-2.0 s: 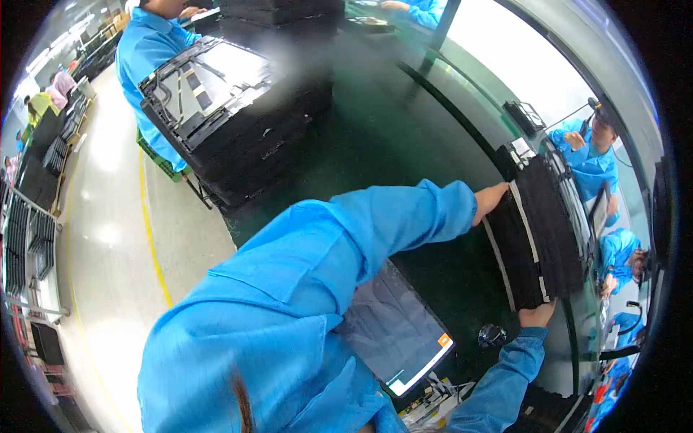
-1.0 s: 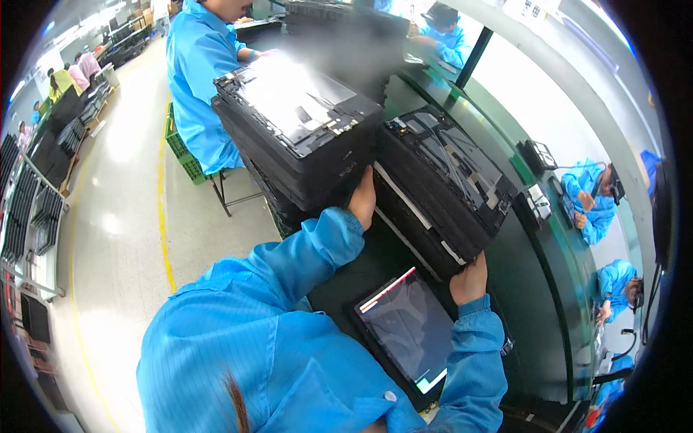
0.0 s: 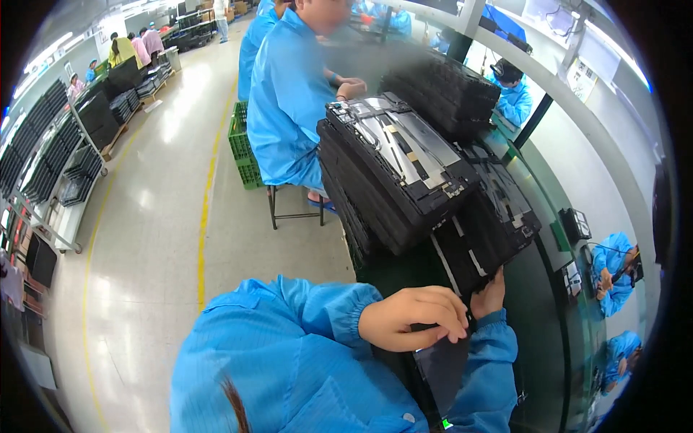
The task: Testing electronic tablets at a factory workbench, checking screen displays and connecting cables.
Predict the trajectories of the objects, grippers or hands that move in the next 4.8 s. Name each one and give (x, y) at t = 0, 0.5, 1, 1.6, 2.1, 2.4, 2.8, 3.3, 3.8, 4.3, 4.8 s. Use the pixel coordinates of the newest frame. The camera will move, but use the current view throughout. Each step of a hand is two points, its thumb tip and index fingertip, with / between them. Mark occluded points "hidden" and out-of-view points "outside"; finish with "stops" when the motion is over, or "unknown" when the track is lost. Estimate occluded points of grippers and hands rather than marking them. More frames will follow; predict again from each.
folded white paper sheet: hidden hidden hidden hidden hidden (187, 401) (187, 401) (187, 401) (199, 430) (267, 413) (272, 379)
left hand: (443, 332)/(458, 336) outside outside outside outside (198, 376)/(187, 379) (243, 310)/(232, 298) (378, 318)/(382, 313) (246, 390)/(254, 386) (242, 369)/(262, 374) (252, 355)/(256, 350)
right hand: (501, 264)/(488, 257) (507, 283)/(493, 279) (530, 352)/(517, 334) outside/(479, 410) (397, 427)/(408, 414) (401, 426)/(399, 411) (437, 430)/(427, 416) (437, 422)/(434, 418) (431, 432)/(429, 428) (422, 430)/(423, 425) (416, 431)/(417, 419)

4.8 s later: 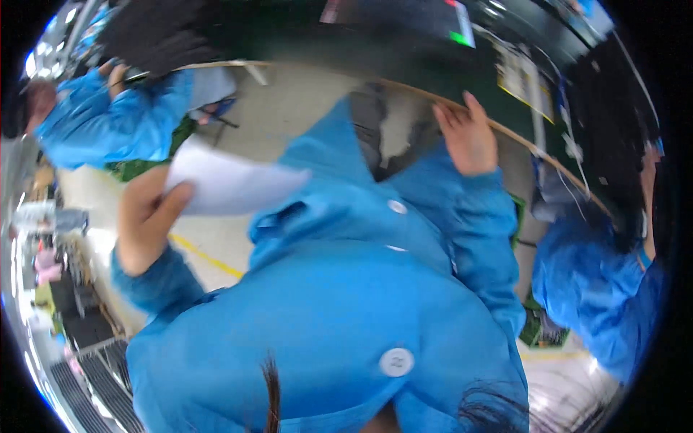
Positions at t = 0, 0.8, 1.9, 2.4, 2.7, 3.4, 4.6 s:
folded white paper sheet: (230, 182) (406, 122) (380, 125) (397, 103) (420, 113) (475, 143) (508, 104)
left hand: (187, 187)/(191, 183) (300, 98)/(318, 105) (282, 62)/(288, 66) (320, 79)/(322, 61) (358, 146)/(366, 110) (403, 165)/(423, 151) (466, 56)/(467, 62)
right hand: (468, 98)/(453, 93) (402, 194)/(403, 180) (442, 167)/(456, 129) (424, 201)/(433, 182) (421, 202)/(436, 193) (437, 206)/(460, 207) (572, 217)/(561, 219)

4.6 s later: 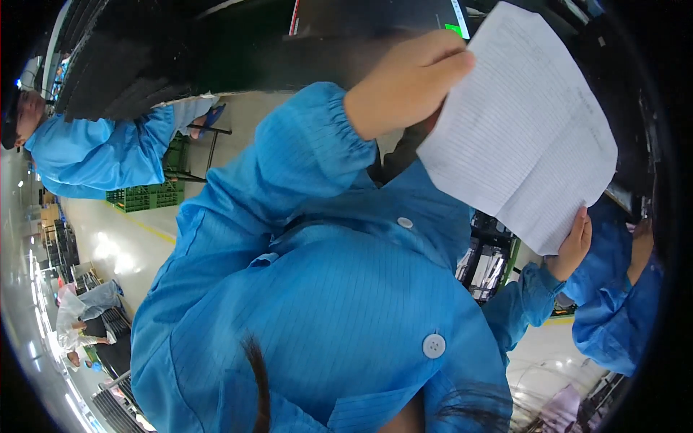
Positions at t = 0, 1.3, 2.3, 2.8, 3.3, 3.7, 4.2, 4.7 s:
folded white paper sheet: (522, 130) (466, 127) (376, 178) (249, 211) hidden hidden hidden hidden
left hand: (470, 65)/(470, 67) (435, 156)/(441, 136) (343, 198)/(364, 164) (255, 234)/(273, 201) unknown
right hand: (583, 213)/(572, 213) (441, 212)/(454, 179) (420, 191)/(424, 176) (490, 224)/(489, 210) (450, 245)/(453, 232) (471, 241)/(475, 232) (477, 232)/(481, 225) (465, 225)/(466, 217)

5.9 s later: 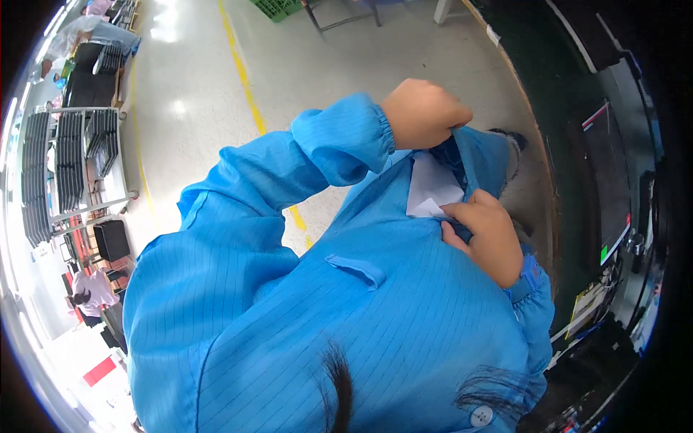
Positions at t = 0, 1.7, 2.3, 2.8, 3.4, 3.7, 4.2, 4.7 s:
folded white paper sheet: (432, 188) (594, 222) (598, 202) (575, 208) (553, 190) (570, 174) (563, 159) (577, 227)
left hand: (441, 127)/(452, 123) (417, 216)/(405, 209) (435, 210)/(466, 128) (451, 184)/(469, 166) (433, 187)/(454, 171) (444, 178)/(456, 161) (534, 186)/(541, 156) (579, 81)/(559, 128)
right hand: (446, 231)/(446, 211) (624, 278)/(627, 252) (625, 265)/(628, 245) (609, 268)/(609, 244) (586, 249)/(589, 232) (600, 246)/(607, 220) (603, 228)/(602, 191) (582, 252)/(592, 233)

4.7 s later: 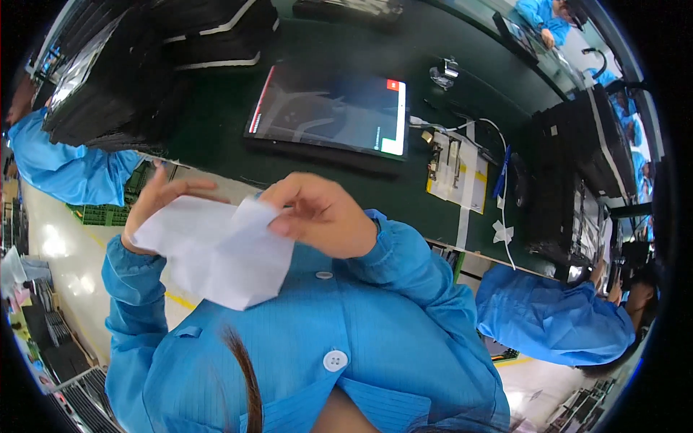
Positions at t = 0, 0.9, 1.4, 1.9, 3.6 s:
folded white paper sheet: (222, 249) (237, 258) hidden hidden hidden
left hand: (165, 171)/(209, 186) (238, 293)/(238, 271) (239, 276)/(245, 255) (248, 271)/(260, 261) (250, 228)/(247, 229)
right hand: (275, 232)/(268, 211) (254, 232)/(246, 221) (247, 217)/(241, 213) (250, 214)/(241, 212) (280, 220)/(268, 213)

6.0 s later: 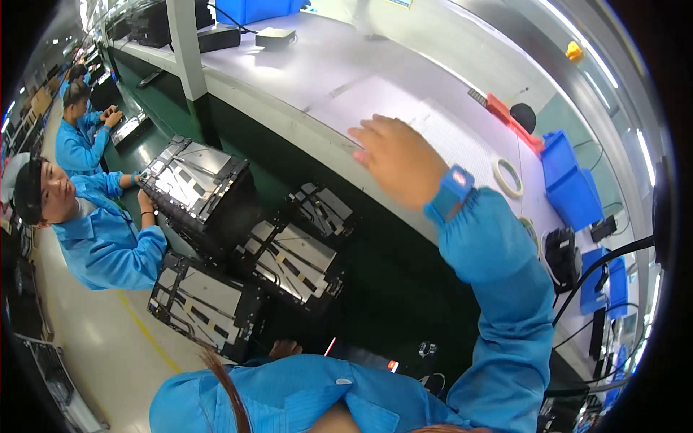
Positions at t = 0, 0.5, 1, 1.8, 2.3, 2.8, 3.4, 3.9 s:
right hand: (364, 160)/(360, 137) (346, 381)/(341, 376) (352, 413)/(352, 410) (387, 401)/(387, 398) (401, 382)/(402, 373) (393, 380)/(398, 373) (421, 383)/(423, 381) (423, 381)/(424, 380)

